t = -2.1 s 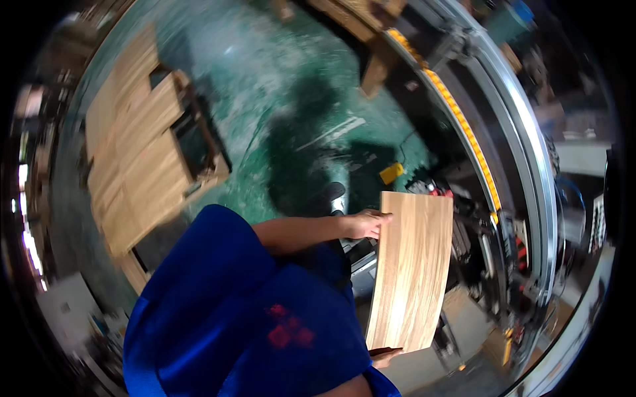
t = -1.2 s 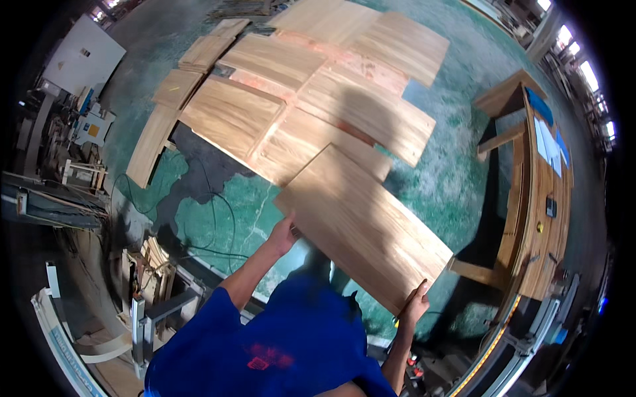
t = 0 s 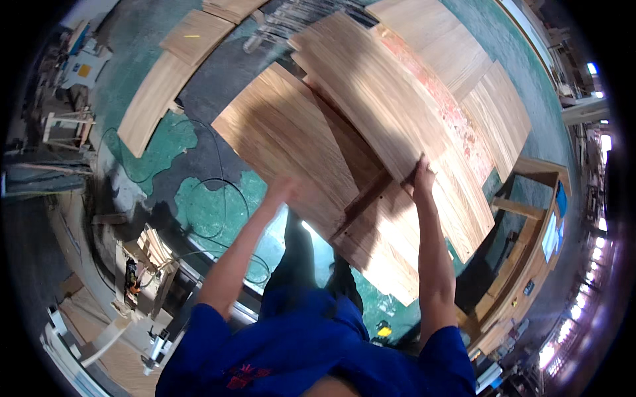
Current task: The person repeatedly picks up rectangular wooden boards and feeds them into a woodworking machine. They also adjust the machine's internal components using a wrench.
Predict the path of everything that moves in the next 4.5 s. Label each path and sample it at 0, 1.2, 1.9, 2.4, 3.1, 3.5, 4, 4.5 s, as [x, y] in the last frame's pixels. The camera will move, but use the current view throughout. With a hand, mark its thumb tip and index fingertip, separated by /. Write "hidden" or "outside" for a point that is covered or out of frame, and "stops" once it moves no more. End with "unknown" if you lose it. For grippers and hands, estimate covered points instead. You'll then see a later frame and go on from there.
rectangular wooden board: [366, 94] [371, 80] [371, 80] hidden hidden hidden hidden hidden
rectangular wooden board: [284, 144] [313, 154] [384, 355] outside outside outside stops
left hand: [296, 183]/[299, 181] [236, 105]/[227, 117] [358, 264]/[346, 252] [405, 383]/[398, 382] outside outside stops
right hand: [425, 154]/[414, 167] [349, 196]/[358, 209] [377, 380]/[365, 376] outside outside outside outside outside

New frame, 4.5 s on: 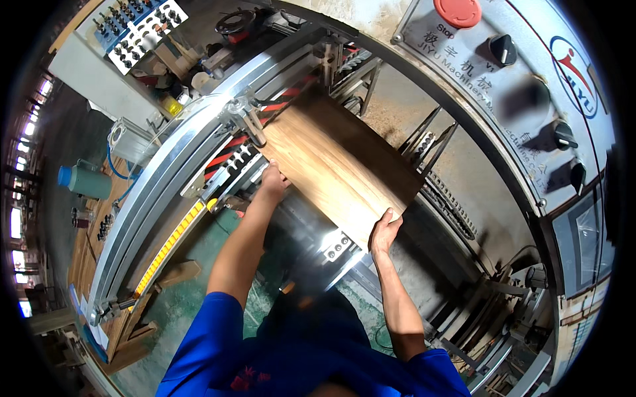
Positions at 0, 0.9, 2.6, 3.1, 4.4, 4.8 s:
rectangular wooden board: [341, 164] [341, 163] [339, 165] [341, 166] [345, 234] [356, 259]
left hand: [273, 159]/[280, 160] [271, 159]/[281, 161] [282, 157]/[290, 158] [282, 156]/[291, 159] [301, 214]/[286, 201] [302, 287]/[287, 279]
right hand: [392, 209]/[402, 213] [388, 212]/[397, 213] [395, 209]/[403, 217] [395, 209]/[403, 217] [407, 239]/[432, 234] [389, 293]/[384, 294]

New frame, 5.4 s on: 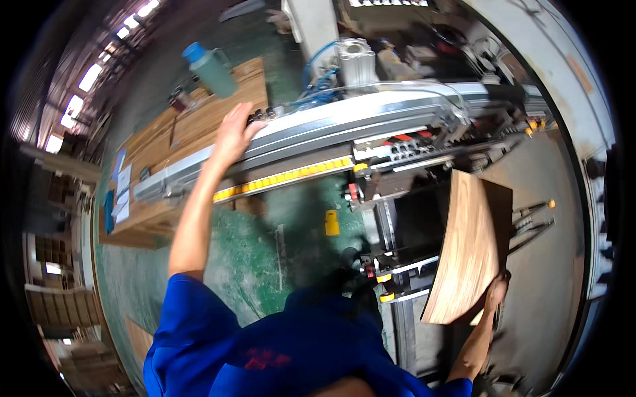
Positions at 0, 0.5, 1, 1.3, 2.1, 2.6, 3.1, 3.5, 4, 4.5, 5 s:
rectangular wooden board: [472, 246] [467, 248] [475, 229] [480, 221] [479, 197] [475, 198] [480, 201] [478, 200] [476, 200] [477, 199] [479, 234]
left hand: [261, 124]/[250, 105] [248, 128]/[245, 112] [433, 194]/[425, 195] [455, 184]/[456, 185] [442, 161]/[443, 164] [432, 161]/[434, 165] [354, 246]/[352, 243] [296, 288]/[293, 287] [368, 228]/[365, 229] [450, 190]/[450, 191] [466, 232]/[465, 231]
right hand: [500, 271]/[502, 272] [458, 318]/[447, 311] [482, 298]/[473, 296] [488, 289]/[479, 288] [494, 255]/[496, 262] [493, 253]/[497, 259] [497, 256]/[494, 266] [495, 254]/[495, 261] [495, 252]/[494, 262] [493, 253]/[493, 261] [496, 293]/[488, 288]

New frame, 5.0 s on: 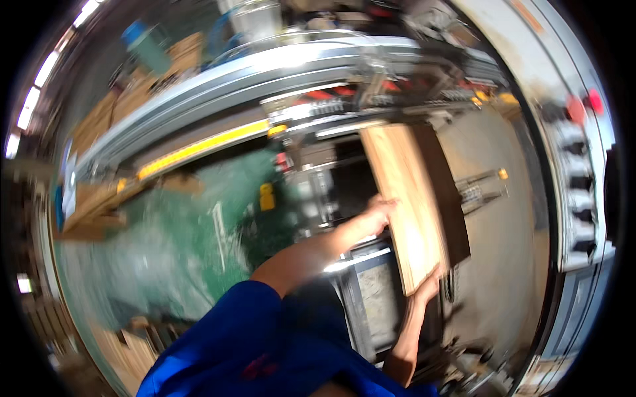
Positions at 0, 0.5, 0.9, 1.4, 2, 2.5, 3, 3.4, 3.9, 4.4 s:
rectangular wooden board: [415, 203] [250, 295] [159, 373] outside outside outside outside outside outside outside
rectangular wooden board: hidden outside outside outside outside outside outside outside outside [187, 392]
left hand: [399, 200]/[399, 199] [259, 279]/[266, 273] [183, 363]/[182, 353] outside outside outside outside outside outside outside
right hand: [439, 267]/[430, 261] [346, 310]/[352, 289] [158, 338]/[166, 320] [148, 376]/[149, 372] outside outside outside outside outside [227, 390]/[235, 396]

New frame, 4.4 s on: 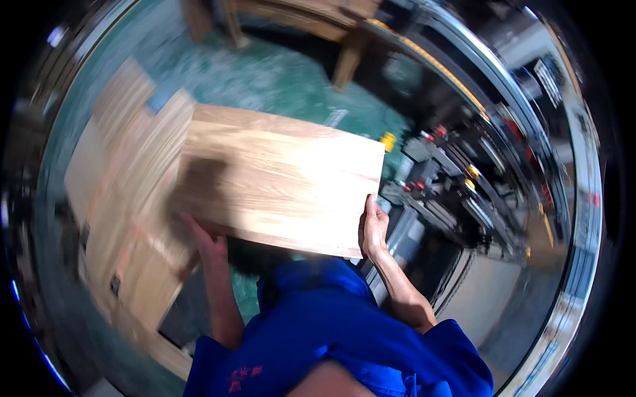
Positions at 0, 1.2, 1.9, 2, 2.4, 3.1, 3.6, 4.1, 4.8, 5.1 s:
rectangular wooden board: [280, 182] [476, 156] [494, 162] [494, 160] [496, 156] stops
left hand: [182, 218]/[195, 210] [462, 125]/[460, 127] [489, 133]/[486, 133] [489, 130]/[486, 131] [489, 126]/[485, 127] [491, 121]/[488, 121] [491, 120]/[489, 119] [480, 119]/[477, 119] stops
right hand: [376, 205]/[368, 220] [464, 213]/[456, 211] [480, 210]/[473, 208] [483, 206]/[475, 205] [485, 200]/[478, 199] [488, 193]/[480, 196] [494, 189]/[488, 195] stops

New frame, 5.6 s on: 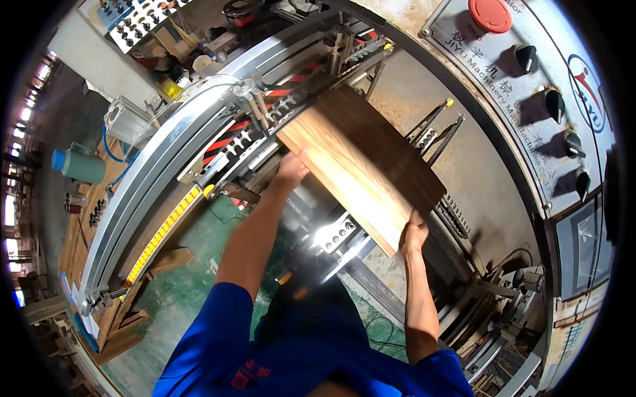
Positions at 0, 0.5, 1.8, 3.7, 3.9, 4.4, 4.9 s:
rectangular wooden board: [362, 166] [334, 243] [366, 208] [347, 155] stops
left hand: [306, 147]/[308, 148] [235, 262]/[241, 260] [109, 220]/[96, 217] [284, 142]/[289, 145] stops
right hand: [416, 212]/[414, 213] [410, 239]/[408, 234] [413, 207]/[415, 212] [401, 200]/[405, 207] [400, 202]/[406, 206] [398, 203]/[402, 212] [398, 203]/[402, 212]

